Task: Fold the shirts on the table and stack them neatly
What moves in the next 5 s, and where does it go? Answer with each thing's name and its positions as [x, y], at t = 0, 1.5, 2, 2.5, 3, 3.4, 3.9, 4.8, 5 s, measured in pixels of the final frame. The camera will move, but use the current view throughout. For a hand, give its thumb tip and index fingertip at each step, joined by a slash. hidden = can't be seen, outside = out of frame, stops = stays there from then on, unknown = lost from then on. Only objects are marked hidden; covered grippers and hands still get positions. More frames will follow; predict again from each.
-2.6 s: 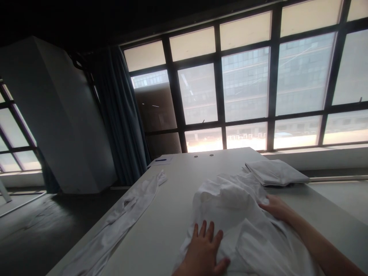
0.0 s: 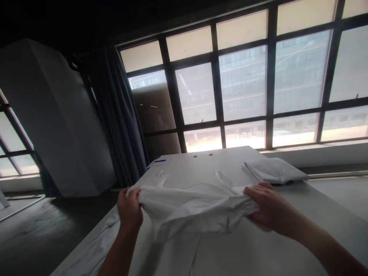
white long-sleeved shirt: [195, 209] [213, 243] [206, 243] [208, 239] [213, 255] [209, 255] [200, 251] [210, 247] [215, 251]
right hand: [250, 210]/[248, 205] [238, 213]/[236, 209] [235, 220]/[224, 217] [246, 203]/[243, 210] [235, 227]/[230, 225] [222, 239]/[218, 234] [229, 260]/[224, 259] [238, 194]/[235, 189] [234, 212]/[234, 205]

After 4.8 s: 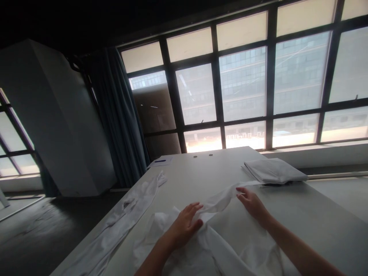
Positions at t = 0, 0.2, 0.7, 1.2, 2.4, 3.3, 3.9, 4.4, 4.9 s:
white long-sleeved shirt: [210, 247] [214, 251] [208, 250] [219, 235] [223, 241] [224, 236] [217, 245] [217, 237] [213, 238]
left hand: [203, 222]/[204, 208] [207, 243]/[205, 219] [187, 218]/[182, 209] [175, 231]/[170, 220] [169, 203]/[167, 208] [190, 229]/[193, 211] [201, 246]/[200, 221] [190, 223]/[186, 207] [194, 233]/[190, 213]
right hand: [237, 194]/[234, 190] [234, 213]/[234, 205] [246, 270]/[233, 240] [248, 194]/[247, 197] [266, 205]/[269, 205] unknown

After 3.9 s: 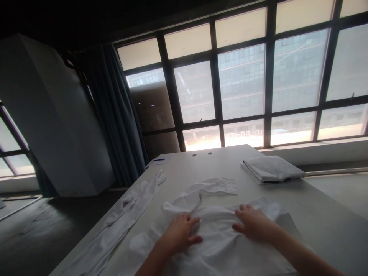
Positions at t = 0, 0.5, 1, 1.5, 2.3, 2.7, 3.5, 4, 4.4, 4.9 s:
white long-sleeved shirt: [217, 242] [217, 234] [213, 235] [216, 232] [201, 219] [201, 220] [202, 217] [202, 217] [207, 217] [210, 215]
left hand: [201, 243]/[200, 219] [190, 221]/[186, 205] [194, 231]/[190, 211] [195, 244]/[191, 214] unknown
right hand: [234, 228]/[234, 219] [243, 204]/[243, 193] [233, 215]/[231, 201] [255, 206]/[254, 193] [246, 203]/[253, 203] [244, 205]/[248, 210] [263, 201]/[260, 193] [269, 205]/[271, 201] [267, 212]/[265, 205] [249, 210]/[248, 202]

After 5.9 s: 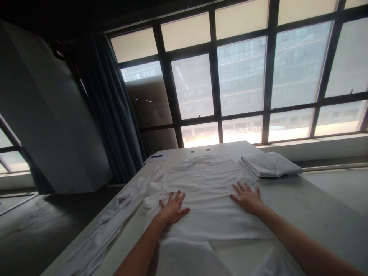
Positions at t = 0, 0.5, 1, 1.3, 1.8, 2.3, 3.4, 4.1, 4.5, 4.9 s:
white long-sleeved shirt: [207, 199] [205, 196] [205, 192] [203, 197] [204, 198] [204, 198] [204, 201] stops
left hand: [187, 209]/[184, 194] [177, 208]/[172, 197] [196, 204]/[197, 197] [182, 204]/[179, 194] [182, 215]/[184, 202] [179, 213]/[176, 200] [188, 249]/[187, 243] [145, 244]/[156, 230] [152, 231]/[154, 236] [155, 230]/[157, 232]
right hand: [231, 195]/[233, 185] [233, 195]/[232, 184] [201, 209]/[197, 196] [216, 199]/[218, 187] [232, 204]/[229, 191] [224, 210]/[224, 196] [239, 267]/[243, 267] [280, 250]/[267, 231] [282, 223]/[274, 214] [259, 259]/[243, 237]

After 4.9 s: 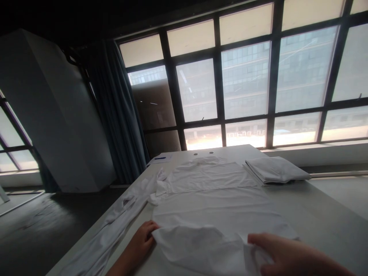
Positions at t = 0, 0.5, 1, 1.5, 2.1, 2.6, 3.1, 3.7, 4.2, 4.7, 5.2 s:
white long-sleeved shirt: [212, 204] [211, 202] [208, 201] [208, 209] [207, 214] stops
left hand: [160, 233]/[162, 235] [160, 226]/[161, 220] [171, 229]/[175, 222] [206, 267]/[201, 255] [207, 270]/[197, 271] [210, 269]/[199, 271] unknown
right hand: [267, 268]/[250, 245] [226, 153]/[228, 151] [219, 196]/[218, 189] [221, 215]/[218, 208] [235, 183]/[234, 180] [227, 181]/[226, 177] [233, 187]/[233, 180] [222, 228]/[220, 218] outside/[190, 275] outside outside

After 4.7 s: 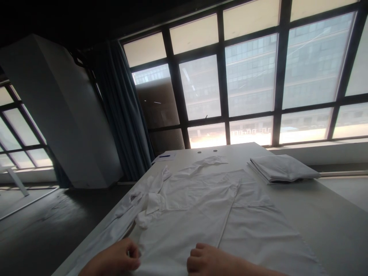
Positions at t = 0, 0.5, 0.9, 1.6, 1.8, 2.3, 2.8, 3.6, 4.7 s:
white long-sleeved shirt: [210, 212] [210, 212] [208, 213] [207, 213] [208, 215] [206, 215] [205, 217] [210, 224] [214, 229]
left hand: [135, 264]/[134, 260] [127, 273]/[130, 266] [170, 229]/[171, 227] [201, 258]/[210, 241] [206, 269]/[214, 251] [226, 238]/[229, 224] [238, 236]/[235, 208] [192, 209]/[187, 197] [205, 206]/[201, 194]
right hand: outside outside outside [223, 200]/[225, 189] [227, 205]/[227, 193] [241, 193]/[240, 191] [244, 188]/[243, 187] [245, 194]/[248, 184] [239, 197]/[243, 188]

